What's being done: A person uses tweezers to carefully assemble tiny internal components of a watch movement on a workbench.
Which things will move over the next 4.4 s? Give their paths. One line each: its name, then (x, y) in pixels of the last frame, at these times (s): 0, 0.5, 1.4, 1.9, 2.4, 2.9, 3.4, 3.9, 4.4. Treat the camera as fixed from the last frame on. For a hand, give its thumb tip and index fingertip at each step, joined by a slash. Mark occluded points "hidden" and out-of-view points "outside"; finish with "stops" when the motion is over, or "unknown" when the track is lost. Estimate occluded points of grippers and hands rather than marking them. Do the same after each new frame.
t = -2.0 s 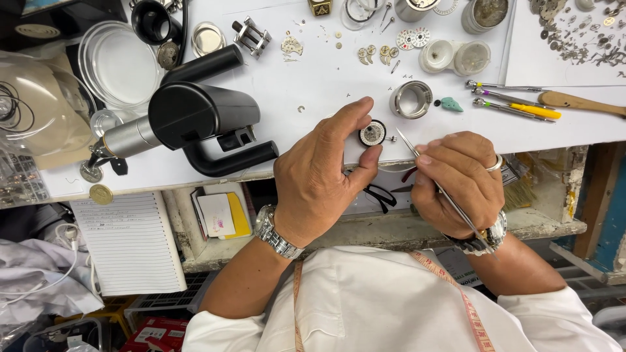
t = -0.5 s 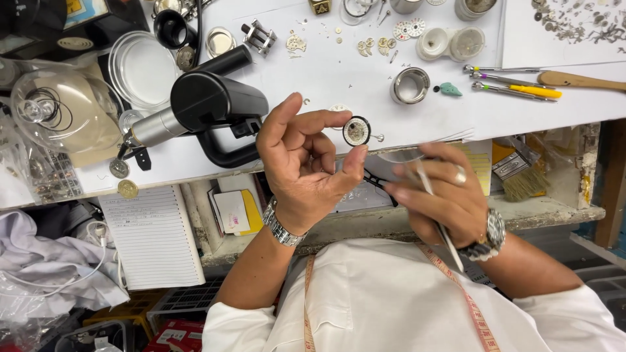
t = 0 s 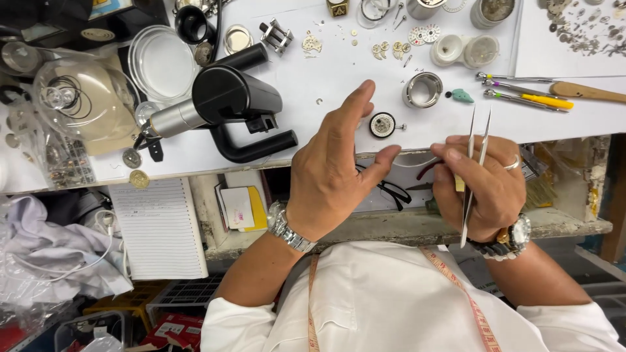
metal tweezers: (472, 176) (432, 147) (443, 146) (443, 146) (443, 143) stops
black-rimmed watch movement: (382, 125) (382, 125) (395, 127) hidden hidden hidden hidden hidden hidden
white watch dial: (355, 117) (357, 119) (388, 131) (387, 129) stops
left hand: (392, 138)/(361, 94) (360, 131)/(338, 75) (378, 148)/(369, 78) (377, 147)/(377, 76) (377, 148)/(374, 73) (380, 150)/(371, 72) (380, 144)/(373, 80) (382, 141)/(379, 80) (382, 135)/(384, 90)
right hand: (445, 163)/(448, 156) (403, 126)/(408, 118) (411, 130)/(417, 121) stops

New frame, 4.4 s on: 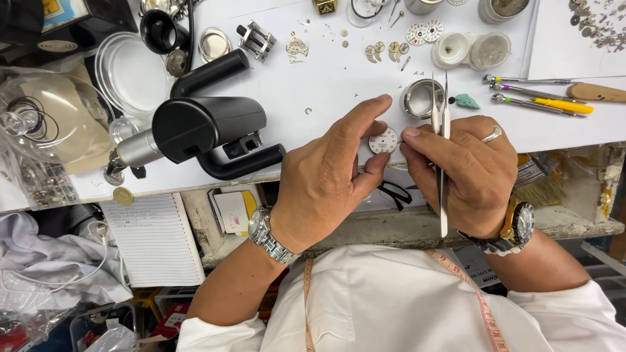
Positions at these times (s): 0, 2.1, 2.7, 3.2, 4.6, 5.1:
metal tweezers: (442, 154) (456, 184) (443, 219) (441, 230) (467, 231) (468, 230)
white watch dial: (382, 141) hidden (387, 216) (387, 229) (397, 230) (399, 230)
left hand: (379, 147)/(379, 105) (398, 128)/(370, 80) (393, 224)/(370, 212) (393, 242)/(372, 223) (406, 245)/(379, 209) (408, 240)/(375, 203)
right hand: (409, 139)/(414, 136) (410, 135)/(413, 121) (403, 213)/(410, 202) (406, 218)/(410, 217) (426, 220)/(426, 197) (427, 216)/(425, 193)

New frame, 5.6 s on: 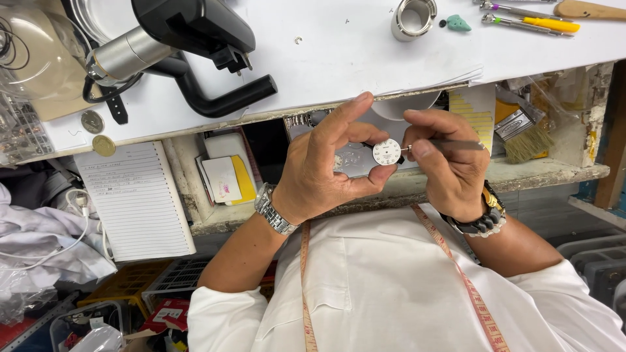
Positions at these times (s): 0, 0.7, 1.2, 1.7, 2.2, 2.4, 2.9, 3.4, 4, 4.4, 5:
left hand: (396, 163)/(360, 105) (392, 158)/(367, 117) (393, 155)/(370, 121) (393, 154)/(373, 122) (392, 154)/(374, 122) (392, 155)/(375, 120) stops

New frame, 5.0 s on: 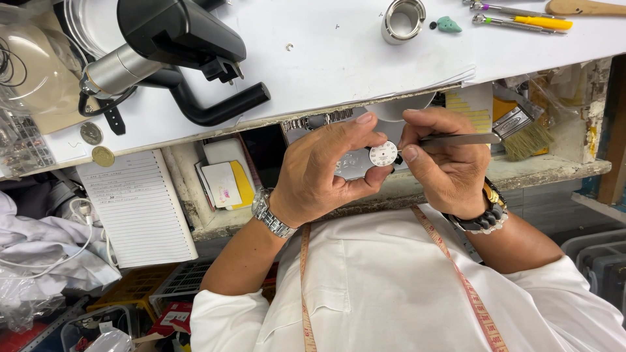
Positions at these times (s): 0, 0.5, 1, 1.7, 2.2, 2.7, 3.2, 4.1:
metal tweezers: (455, 140) (455, 139) (523, 122) (450, 114) (484, 95) (439, 32) (554, 62) (553, 80)
white watch dial: (383, 154) (384, 154) (319, 119) (316, 101) (306, 96) (329, 90) (353, 63) (346, 67)
steel cylindrical movement holder: (403, 21) (403, 21) (403, 21) (403, 21) (403, 21) (402, 19) (501, 56) (520, 29)
left hand: (387, 158)/(366, 123) (388, 157)/(367, 124) (328, 126)/(285, 98) (322, 110)/(307, 92) (312, 109)/(290, 84) (344, 103)/(307, 73) (361, 74)/(336, 13) (354, 76)/(338, 50)
right hand: (408, 146)/(412, 114) (410, 146)/(410, 115) (584, 131)/(530, 104) (443, 136)/(433, 100) (463, 82)/(464, 58) (383, 33)/outside (481, 66)/(527, 29) (503, 42)/outside

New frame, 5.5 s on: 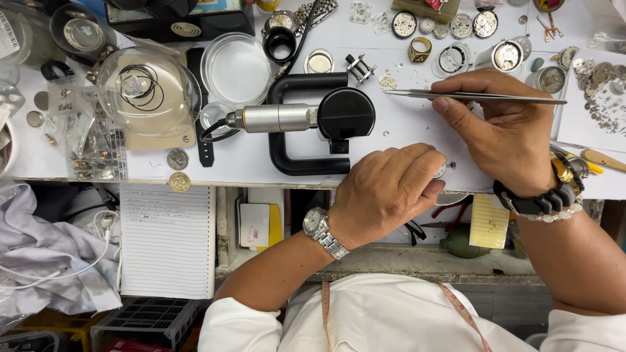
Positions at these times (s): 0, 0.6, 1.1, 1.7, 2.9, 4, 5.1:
metal tweezers: (474, 97) (499, 113) (479, 114) (578, 182) (527, 143) (558, 219) (510, 222)
left hand: (435, 170)/(436, 164) (436, 172)/(438, 164) (437, 171)/(437, 164) (446, 177)/(433, 168) (444, 177)/(436, 167) (442, 177)/(435, 158) (437, 176)/(440, 143)
right hand: (436, 96)/(439, 88) (456, 111)/(460, 101) (442, 111)/(444, 102) (529, 169)/(541, 156) (483, 133)/(491, 122) (525, 196)/(538, 193) (501, 207)/(502, 206)

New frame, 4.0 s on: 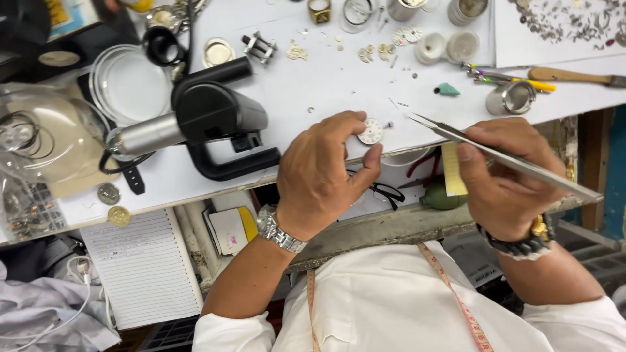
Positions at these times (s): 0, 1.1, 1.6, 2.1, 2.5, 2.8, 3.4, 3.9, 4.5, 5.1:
metal tweezers: (504, 158) (459, 173) (466, 183) (455, 177) (455, 174) (430, 182) (422, 182) stops
left hand: (377, 144)/(356, 127) (374, 143)/(356, 110) stops
right hand: (466, 142)/(480, 135) (448, 159)/(447, 158) (450, 171)/(457, 169) (437, 164)/(443, 160) (439, 162)/(442, 162) (417, 170)/(421, 171) (406, 170)/(411, 171) stops

